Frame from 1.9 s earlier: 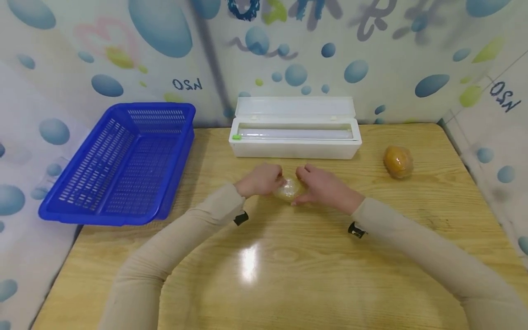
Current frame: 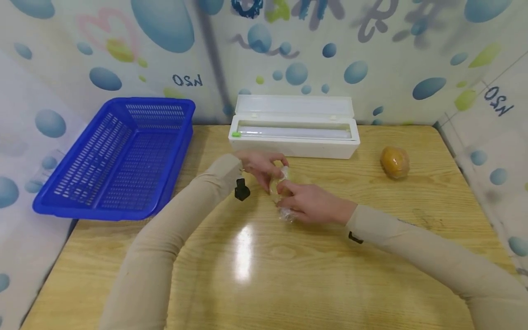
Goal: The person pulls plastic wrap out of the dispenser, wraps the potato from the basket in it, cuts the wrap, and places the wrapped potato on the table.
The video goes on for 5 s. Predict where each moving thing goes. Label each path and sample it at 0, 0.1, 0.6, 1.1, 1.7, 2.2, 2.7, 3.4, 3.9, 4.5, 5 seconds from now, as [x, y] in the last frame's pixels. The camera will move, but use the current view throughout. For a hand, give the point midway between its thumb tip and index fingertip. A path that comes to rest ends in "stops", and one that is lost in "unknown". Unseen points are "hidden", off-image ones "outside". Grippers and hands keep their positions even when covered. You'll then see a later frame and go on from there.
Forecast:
right hand: [278, 209] [277, 209] [278, 208] [278, 201] [283, 199] [284, 190] [284, 185] [286, 179] [290, 177] [293, 177] [298, 192]

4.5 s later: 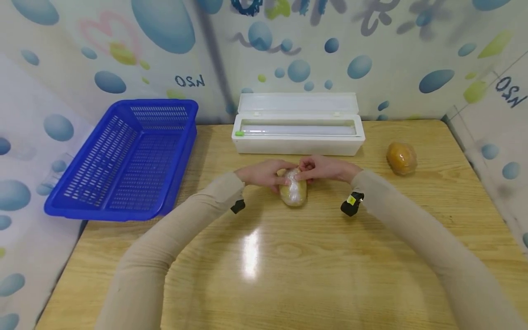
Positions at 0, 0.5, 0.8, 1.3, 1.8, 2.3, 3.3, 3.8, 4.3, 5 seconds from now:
pale yellow potato in plastic wrap: [294, 189] [293, 189] [292, 189] [291, 189] [291, 190] [290, 190] [290, 189] [289, 188] [292, 186] [293, 174]
left hand: [290, 176] [291, 176] [291, 176] [291, 176] [291, 176] [292, 176] [291, 176] [289, 175] [288, 175] [283, 167]
right hand: [296, 176] [301, 190] [297, 203] [300, 203] [297, 202] [296, 204] [291, 203] [286, 198] [294, 198] [299, 175]

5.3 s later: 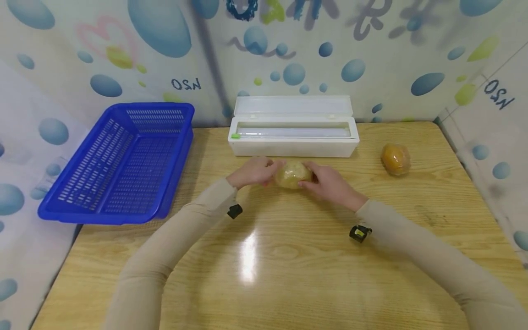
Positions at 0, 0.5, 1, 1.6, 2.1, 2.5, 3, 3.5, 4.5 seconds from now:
pale yellow potato in plastic wrap: [292, 175] [291, 178] [292, 177] [293, 176] [294, 177] [294, 177] [290, 178] [289, 179] [359, 162]
left hand: [278, 168] [283, 178] [284, 179] [286, 184] [286, 183] [286, 184] [285, 176] [283, 181] [270, 166]
right hand: [295, 175] [294, 173] [293, 178] [293, 182] [294, 184] [294, 184] [291, 178] [289, 181] [355, 171]

